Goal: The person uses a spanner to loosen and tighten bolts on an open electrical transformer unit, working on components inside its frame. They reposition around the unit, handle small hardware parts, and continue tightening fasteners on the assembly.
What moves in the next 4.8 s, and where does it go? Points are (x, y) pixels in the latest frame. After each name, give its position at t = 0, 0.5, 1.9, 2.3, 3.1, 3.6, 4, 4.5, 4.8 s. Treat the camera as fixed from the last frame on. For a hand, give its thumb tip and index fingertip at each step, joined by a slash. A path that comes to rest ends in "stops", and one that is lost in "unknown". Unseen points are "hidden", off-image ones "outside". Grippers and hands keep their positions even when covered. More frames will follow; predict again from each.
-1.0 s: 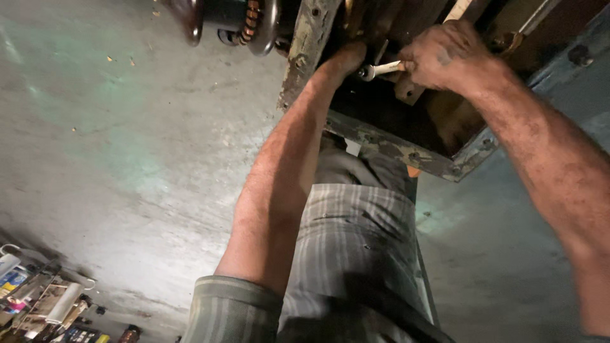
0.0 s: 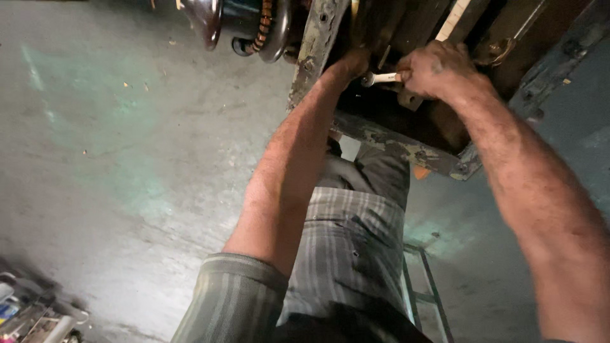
silver open-ended spanner: (386, 77) (409, 95) (386, 85) (400, 79) (388, 87) (394, 77) (390, 73) (415, 86) (394, 70)
left hand: (381, 58)/(388, 48) (395, 56)/(398, 54) (378, 43)/(382, 51) (381, 49)/(386, 57) (385, 42)/(387, 44) (386, 61)/(391, 64) (383, 55)/(388, 56) (392, 55)/(399, 54) (391, 55)/(399, 54)
right hand: (402, 81)/(394, 71) (427, 100)/(424, 96) (393, 95)/(395, 91) (421, 83)/(418, 77) (403, 98)/(406, 96) (417, 71)/(411, 71) (410, 66)/(405, 62) (440, 95)/(442, 92) (416, 70)/(411, 63)

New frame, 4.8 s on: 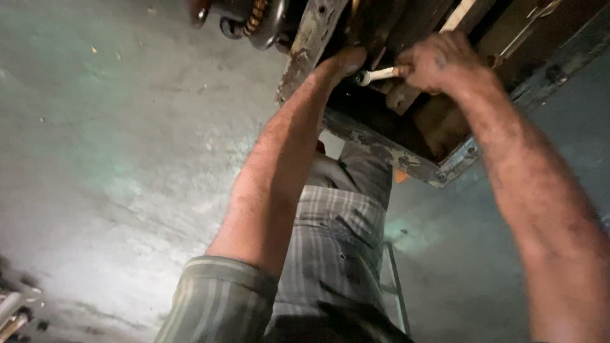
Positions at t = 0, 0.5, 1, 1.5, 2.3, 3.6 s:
silver open-ended spanner: (382, 73) (374, 89) (383, 76) (375, 94) (381, 73) (382, 94)
left hand: (381, 57)/(388, 57) (383, 52)/(387, 53) (386, 45)/(389, 48) (388, 54)/(389, 52) (381, 51)/(395, 53) (386, 47)/(387, 55)
right hand: (403, 76)/(399, 69) (392, 94)/(391, 84) (405, 78)/(400, 72) (387, 102)/(389, 98) (403, 68)/(402, 64) (395, 106)/(402, 107)

